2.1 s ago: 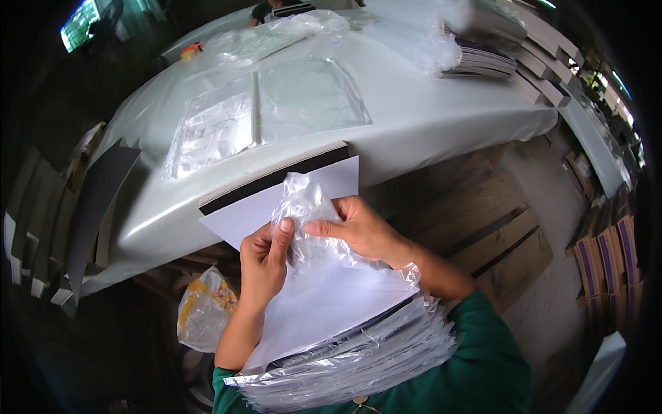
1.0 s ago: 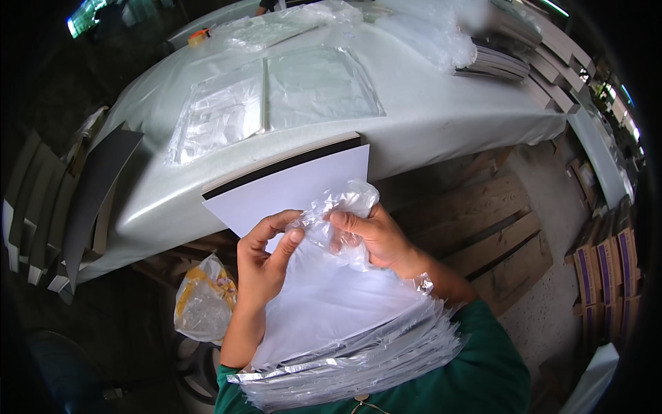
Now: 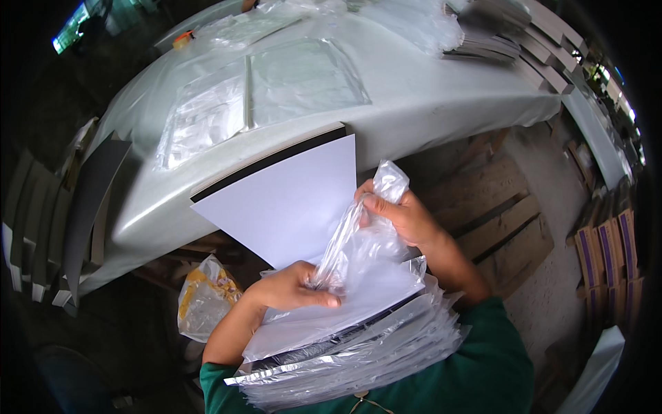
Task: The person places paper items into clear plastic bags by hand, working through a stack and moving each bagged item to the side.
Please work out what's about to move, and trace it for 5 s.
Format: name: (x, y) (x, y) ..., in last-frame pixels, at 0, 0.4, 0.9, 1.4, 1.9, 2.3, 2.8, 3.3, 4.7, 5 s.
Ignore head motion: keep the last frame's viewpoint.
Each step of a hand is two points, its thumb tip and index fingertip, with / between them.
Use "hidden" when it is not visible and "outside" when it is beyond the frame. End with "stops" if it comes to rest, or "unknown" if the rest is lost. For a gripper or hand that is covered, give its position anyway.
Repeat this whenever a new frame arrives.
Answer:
bunch of clear plastic bags: (390, 183) (408, 165) (397, 187) (392, 200) (380, 224) (397, 189) (330, 193) (335, 198) (347, 199) (361, 197)
black-and-white paper sheet: (292, 202) (292, 202) (292, 202) (303, 224) (320, 276) (330, 301) stops
clear plastic bag: (352, 246) (348, 237) (309, 242) (293, 225) (320, 280) (335, 303) stops
left hand: (332, 301)/(335, 293) (296, 309)/(301, 284) (182, 298)/(226, 248) (208, 261)/(208, 252) (262, 268)/(267, 265) (256, 265)/(258, 256) (320, 232)/(314, 229) (303, 229)/(299, 226) (299, 224)/(301, 231) (304, 226)/(305, 232)
right hand: (366, 202)/(357, 200) (400, 167)/(386, 172) (378, 209)/(360, 186) (386, 183)/(368, 162) (369, 231)/(364, 225) (397, 162)/(368, 163) (322, 204)/(312, 201) (321, 215)/(316, 209) (338, 215)/(333, 212) (346, 208)/(343, 209)

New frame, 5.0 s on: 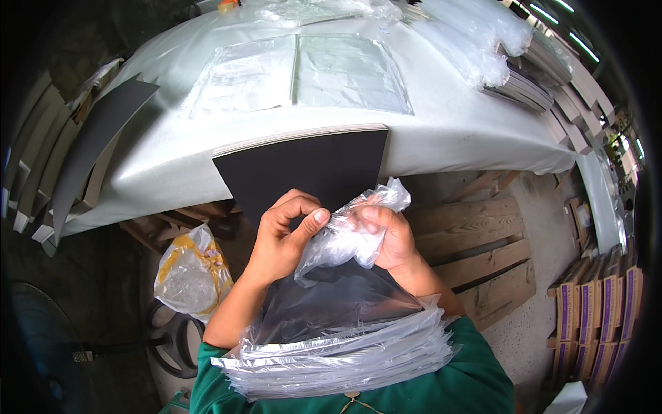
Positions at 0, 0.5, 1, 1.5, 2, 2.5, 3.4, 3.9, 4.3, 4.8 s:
bunch of clear plastic bags: (387, 200) (419, 203) (409, 228) (391, 199) (429, 234) (379, 228) (359, 179) (335, 192) (341, 204) (355, 197)
black-and-white paper sheet: (302, 171) (302, 171) (302, 171) (302, 196) (319, 275) (327, 256) (330, 302) stops
clear plastic bag: (333, 238) (342, 248) (315, 246) (296, 166) (321, 279) (327, 258) (330, 306) stops
clear plastic bag: hidden hidden hidden hidden hidden hidden hidden hidden (324, 225) (332, 237)
left hand: (325, 215)/(322, 222) (301, 241)/(304, 244) (241, 196)/(260, 202) (216, 189)/(215, 163) (246, 275)/(252, 265) (268, 256)/(266, 257) (342, 230)/(337, 215) (300, 207)/(302, 209) (308, 218)/(306, 216) (315, 229)/(305, 229)
right hand: (370, 207)/(366, 207) (396, 226)/(401, 212) (398, 245)/(383, 233) (405, 146)/(394, 113) (417, 246)/(409, 233) (365, 232)/(364, 227) (342, 200)/(330, 187) (334, 209)/(324, 194) (331, 214)/(322, 205) (338, 213)/(330, 207)

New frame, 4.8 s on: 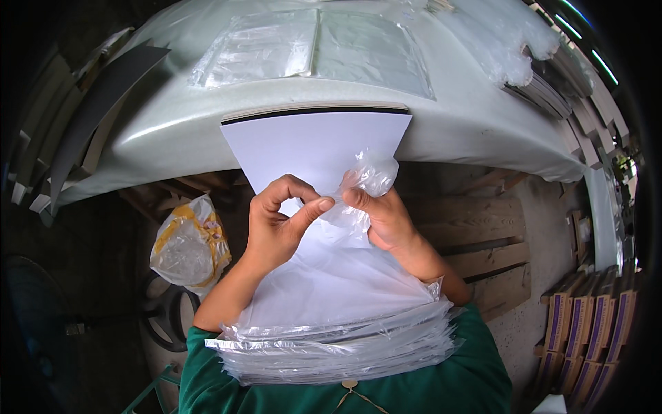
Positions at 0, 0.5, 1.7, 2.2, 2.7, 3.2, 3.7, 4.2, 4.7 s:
bunch of clear plastic bags: (372, 176) (384, 174) (442, 176) (424, 177) (385, 214) (369, 170) (366, 163) (386, 170) (417, 162)
black-and-white paper sheet: (316, 155) (316, 155) (316, 155) (317, 189) (330, 259) (330, 273) stops
clear plastic bag: (343, 215) (346, 210) (346, 214) (315, 181) (329, 263) (334, 288) stops
clear plastic bag: hidden hidden hidden hidden hidden hidden (321, 202) (333, 204) (349, 217)
left hand: (326, 206)/(316, 205) (311, 183)/(313, 190) (264, 200)/(281, 211) (224, 185)/(226, 179) (261, 225)/(265, 223) (343, 192)/(339, 179) (318, 174)/(320, 178) (313, 177)/(313, 184) (353, 256)/(350, 251)
right hand: (354, 190)/(345, 184) (365, 197)/(353, 180) (425, 196)/(399, 184) (421, 165)/(418, 145) (378, 219)/(372, 212) (373, 162)/(328, 137) (351, 173)/(343, 162) (361, 175)/(357, 180) (389, 190)/(402, 184)

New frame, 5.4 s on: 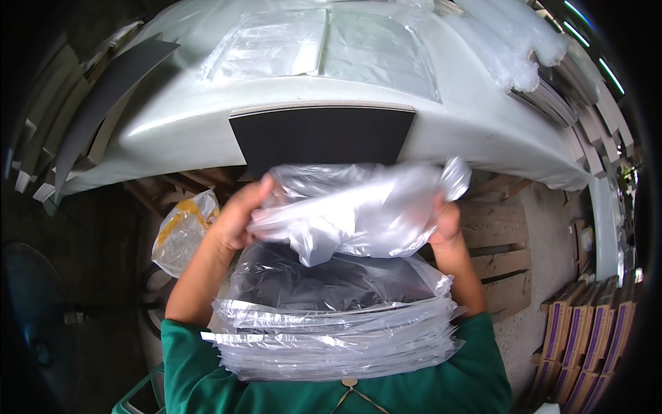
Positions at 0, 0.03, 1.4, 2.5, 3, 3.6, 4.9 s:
bunch of clear plastic bags: (454, 178) (463, 173) (416, 229) (369, 153) (374, 160) (384, 171) (443, 163)
black-and-white paper sheet: (323, 142) (323, 142) (323, 213) (334, 270) stops
clear plastic bag: (346, 210) (357, 205) (328, 213) (334, 279) stops
clear plastic bag: hidden hidden hidden hidden (351, 199) (346, 206) (320, 214)
left hand: (256, 195)/(270, 203) (273, 210)/(284, 217) (256, 220)/(263, 214) (326, 171)/(327, 171) (330, 190)/(329, 187) (329, 187)/(327, 193) (219, 219)/(225, 196)
right hand: (435, 196)/(407, 180) (449, 185)/(415, 169) (387, 223)/(384, 225) (359, 172)/(346, 156) (360, 174)/(349, 163) (356, 186)/(356, 179) (416, 159)/(420, 152)

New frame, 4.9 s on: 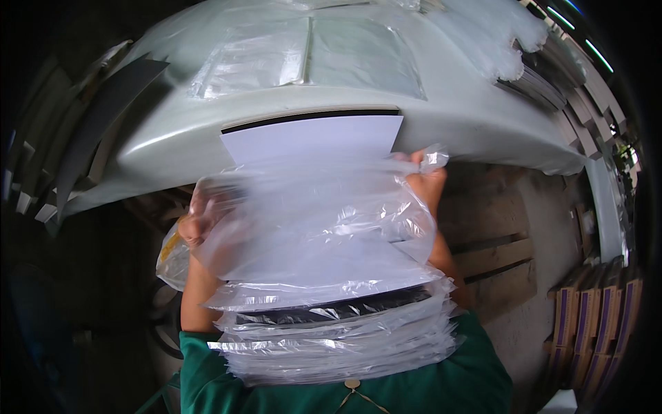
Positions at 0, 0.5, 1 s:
bunch of clear plastic bags: (432, 159) (472, 213) (394, 198)
black-and-white paper sheet: (316, 150) (330, 246) (331, 254)
clear plastic bag: (316, 217) (337, 240) (332, 259)
left hand: (219, 228)/(223, 205) (261, 247)/(265, 242) (270, 231)/(266, 230)
right hand: (406, 157)/(409, 151) (432, 219)/(425, 196) (387, 199)/(385, 198)

